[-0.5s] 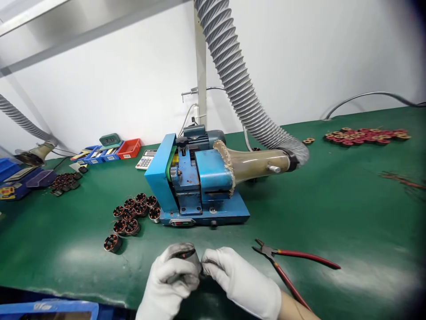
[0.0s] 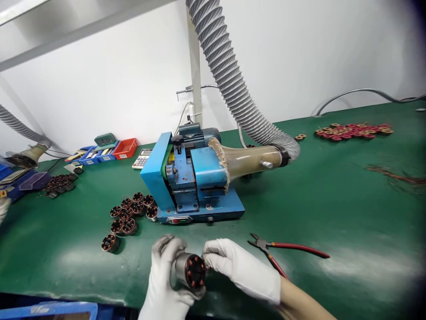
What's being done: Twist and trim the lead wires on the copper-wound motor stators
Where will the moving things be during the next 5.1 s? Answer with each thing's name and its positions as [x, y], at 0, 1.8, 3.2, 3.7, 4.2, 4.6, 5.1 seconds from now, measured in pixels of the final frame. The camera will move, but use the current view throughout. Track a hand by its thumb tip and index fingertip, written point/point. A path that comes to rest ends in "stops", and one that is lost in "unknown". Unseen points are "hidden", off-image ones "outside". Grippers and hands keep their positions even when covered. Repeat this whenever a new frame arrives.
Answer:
copper-wound motor stator: [191, 270] [181, 262] [205, 267] [206, 269] [200, 262] [194, 270] [208, 272]
red-handled cutting pliers: [276, 254] [276, 254] [243, 301] [240, 293] [238, 286] [237, 285] [256, 292]
left hand: [190, 276]/[185, 249] [221, 308]/[203, 254] [204, 267]/[208, 270] [205, 269]/[209, 274] [202, 260]/[203, 254] outside/[210, 285] [204, 274]/[213, 276]
right hand: [201, 258]/[213, 268] [204, 277]/[192, 268] outside/[236, 316] unknown

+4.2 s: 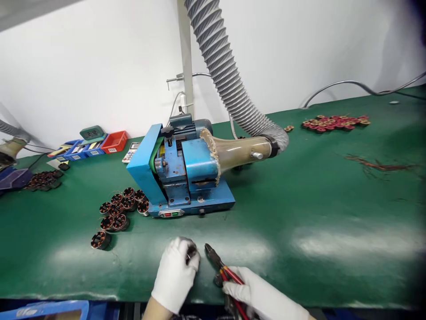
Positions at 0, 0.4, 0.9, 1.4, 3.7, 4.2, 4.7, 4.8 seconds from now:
copper-wound motor stator: [191, 254] [185, 262] [199, 263] [200, 259] [251, 183] hidden hidden hidden
copper-wound motor stator: [120, 223] [120, 223] [120, 223] [120, 223] [120, 223] [120, 223] [126, 236] [148, 241]
red-handled cutting pliers: [227, 275] [225, 274] [244, 280] [227, 283] [303, 210] stops
left hand: [193, 252]/[194, 246] outside/[200, 275] [195, 265]/[204, 266] [196, 261]/[205, 257] unknown
right hand: [220, 283]/[220, 284] [221, 280]/[219, 281] [237, 286]/[236, 291] [224, 292]/[222, 295] [243, 201]/[240, 189] [234, 189]/[232, 186] [209, 243]/[206, 236] [190, 268]/[182, 233]

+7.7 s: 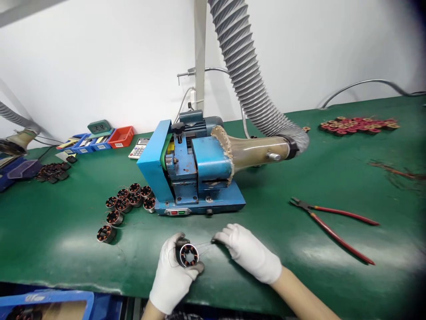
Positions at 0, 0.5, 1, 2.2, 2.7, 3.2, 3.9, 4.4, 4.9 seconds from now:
copper-wound motor stator: [188, 255] [195, 254] [201, 254] [190, 248] [192, 257] [190, 267] [190, 265] [181, 258] [191, 261]
left hand: [193, 262]/[181, 234] [223, 280]/[213, 230] [192, 257]/[205, 253] [196, 262]/[193, 251] [193, 268]/[197, 249] unknown

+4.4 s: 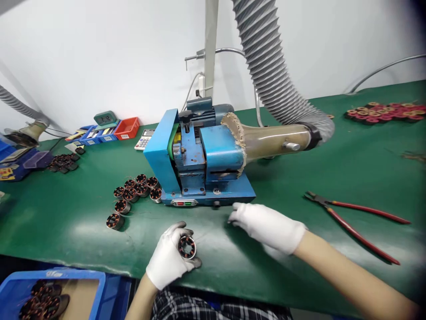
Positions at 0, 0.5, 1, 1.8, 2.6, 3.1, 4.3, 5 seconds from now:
copper-wound motor stator: [187, 247] [197, 250] [197, 251] [195, 251] [193, 257] [196, 262] [196, 256] [190, 251]
left hand: [193, 259]/[191, 234] [192, 268]/[184, 231] [199, 262]/[193, 233] [205, 265]/[195, 242] [198, 267]/[197, 244] [200, 279]/[198, 250] [198, 263]/[197, 236] [194, 260]/[192, 238]
right hand: [238, 222]/[231, 225] [192, 266]/[190, 243] [206, 223]/[206, 218] [206, 245]/[206, 249] [210, 262]/[199, 255] [210, 248]/[215, 264] [212, 243]/[218, 258] [218, 252]/[216, 260]

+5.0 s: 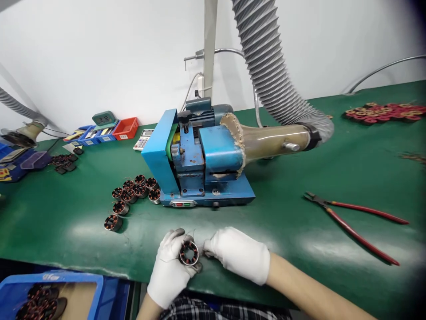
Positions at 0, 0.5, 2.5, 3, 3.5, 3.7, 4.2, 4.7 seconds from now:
copper-wound motor stator: [189, 253] [187, 254] hidden hidden [181, 244] [187, 257] [180, 251] [187, 257]
right hand: [217, 254]/[215, 263] [198, 254]/[190, 255] unknown

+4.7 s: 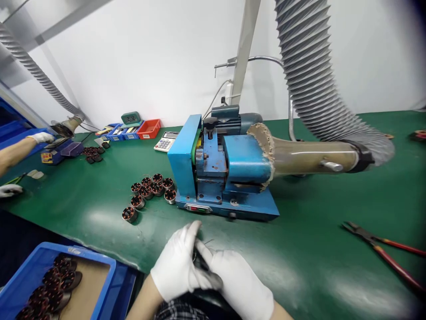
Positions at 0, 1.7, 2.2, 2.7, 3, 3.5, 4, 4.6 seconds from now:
copper-wound motor stator: [198, 259] [203, 254] [203, 254] [201, 253] [173, 244] hidden hidden hidden
red-handled cutting pliers: [388, 252] hidden [230, 274] [227, 264] [224, 256] [235, 243] [235, 247] [212, 263]
left hand: [215, 288]/[202, 227] [201, 254]/[204, 254] [202, 254]/[205, 255] [200, 253]/[202, 254] [179, 248]/[179, 227] [193, 276]/[201, 248] [183, 247]/[189, 248] [183, 243]/[186, 248]

